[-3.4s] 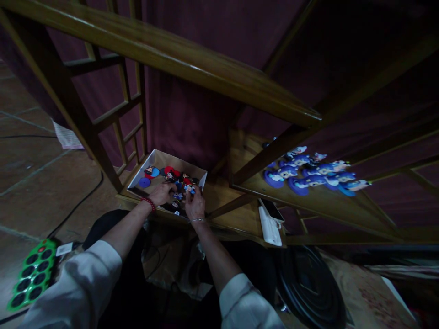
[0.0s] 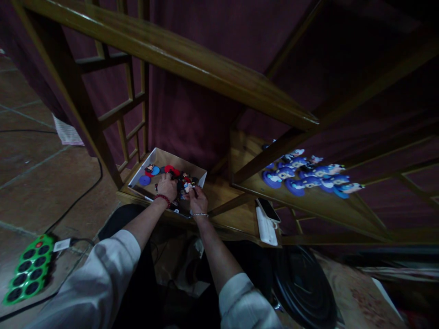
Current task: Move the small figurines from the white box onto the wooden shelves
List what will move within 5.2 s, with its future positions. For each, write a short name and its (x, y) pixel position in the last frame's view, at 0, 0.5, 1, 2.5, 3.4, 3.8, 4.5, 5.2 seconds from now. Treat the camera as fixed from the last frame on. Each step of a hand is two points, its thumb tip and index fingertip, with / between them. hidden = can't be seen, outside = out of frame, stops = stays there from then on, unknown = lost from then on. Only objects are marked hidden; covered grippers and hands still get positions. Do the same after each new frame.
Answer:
small white and black figurine: (188, 186) (188, 187) (189, 187) (189, 187) (188, 191) (185, 191) (180, 191) (182, 192)
round light blue figurine base: hidden hidden hidden (176, 186) (177, 194) (176, 196) stops
left hand: (176, 184)/(177, 184) (176, 185)/(178, 186) (176, 188)/(179, 188) (176, 191)/(178, 181) (181, 202)/(182, 190) (179, 205)/(179, 189) (171, 203)/(174, 192) (173, 201)/(175, 190)
right hand: (191, 187)/(190, 187) (191, 188)/(190, 187) (190, 188)/(189, 186) (191, 187)/(189, 187) (190, 192)/(192, 189) (189, 191)/(189, 188) (182, 191)/(185, 185) (182, 195)/(186, 188)

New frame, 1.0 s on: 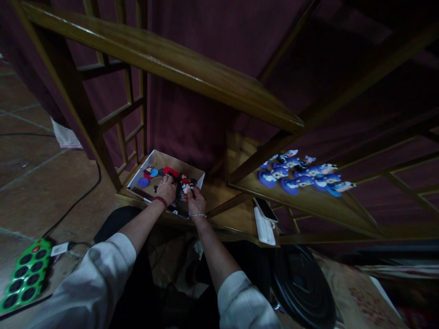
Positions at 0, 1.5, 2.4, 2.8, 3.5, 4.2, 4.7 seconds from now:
small white and black figurine: (187, 188) (187, 188) (186, 192) (183, 192) (178, 192) stops
round light blue figurine base: hidden (174, 188) (176, 195) (174, 197) stops
left hand: (174, 190)/(177, 189) (174, 192)/(177, 182) (179, 203)/(180, 191) (177, 206)/(177, 190) (170, 204)/(172, 193) (171, 202)/(173, 191) (169, 200)/(172, 191)
right hand: (188, 189)/(187, 188) (189, 188)/(188, 188) (188, 193)/(190, 190) (186, 192)/(187, 189) (180, 192)/(183, 186) (180, 195)/(184, 189) (181, 197)/(184, 190)

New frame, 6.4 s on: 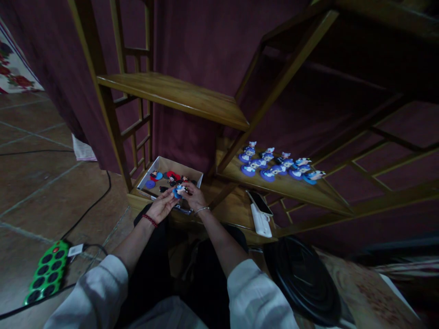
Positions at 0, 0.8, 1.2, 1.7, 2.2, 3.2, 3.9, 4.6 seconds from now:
small white and black figurine: (180, 189) (179, 192) (182, 193) (181, 193) (180, 192) (181, 193) (185, 193) (226, 207)
round light blue figurine base: (177, 193) (176, 195) (179, 195) (177, 195) (177, 195) (178, 195) (183, 197) (222, 213)
left hand: (175, 195)/(176, 188) (176, 198)/(177, 192) (179, 200)/(179, 194) (178, 202)/(179, 194) (179, 202)/(179, 194) (179, 200)/(179, 194) (183, 199)/(184, 193) (222, 213)/(226, 208)
right hand: (180, 192)/(180, 186) (178, 194)/(177, 189) (182, 196)/(181, 191) (180, 196)/(180, 191) (180, 194)/(181, 191) (181, 195)/(178, 189) (186, 196)/(182, 191) (225, 212)/(221, 202)

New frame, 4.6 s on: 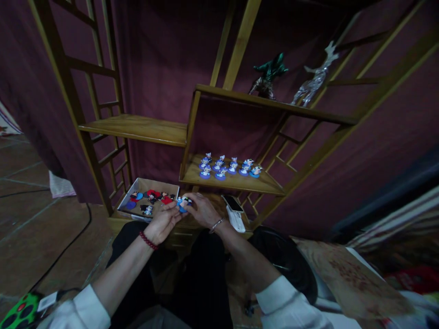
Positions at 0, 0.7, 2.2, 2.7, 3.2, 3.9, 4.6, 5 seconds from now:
small white and black figurine: (184, 202) (211, 195) (251, 195) (254, 190) (254, 186) (270, 180) stops
round light blue figurine base: (182, 207) (210, 201) (249, 199) (252, 194) (252, 191) (267, 184) stops
left hand: (182, 207)/(184, 203) (209, 201)/(211, 197) (252, 204)/(255, 198) (252, 199)/(257, 194) (251, 197)/(256, 191) (271, 192)/(276, 185) (275, 185)/(274, 180) (273, 185)/(272, 180)
right hand: (183, 206)/(181, 200) (210, 207)/(211, 195) (247, 203)/(246, 195) (249, 199)/(248, 192) unknown

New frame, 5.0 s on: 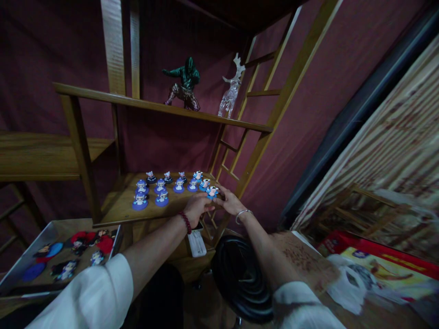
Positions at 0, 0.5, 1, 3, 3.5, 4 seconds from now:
left hand: (214, 201)/(213, 195) (214, 203)/(214, 197) (210, 203)/(210, 196) (206, 199)/(206, 191) stops
right hand: (213, 200)/(212, 186) (214, 199)/(213, 183) (220, 188)/(218, 177) (199, 176)/(196, 169) (206, 185)/(201, 178) (205, 186)/(200, 182)

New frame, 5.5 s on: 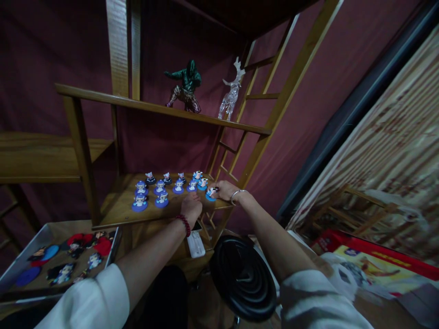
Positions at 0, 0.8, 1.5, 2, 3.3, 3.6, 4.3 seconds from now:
right hand: (212, 198)/(207, 191) (211, 196)/(206, 190) (211, 197)/(205, 190) (211, 189)/(208, 186) (107, 270)/(98, 279) (81, 273)/(68, 277) (76, 277)/(74, 275)

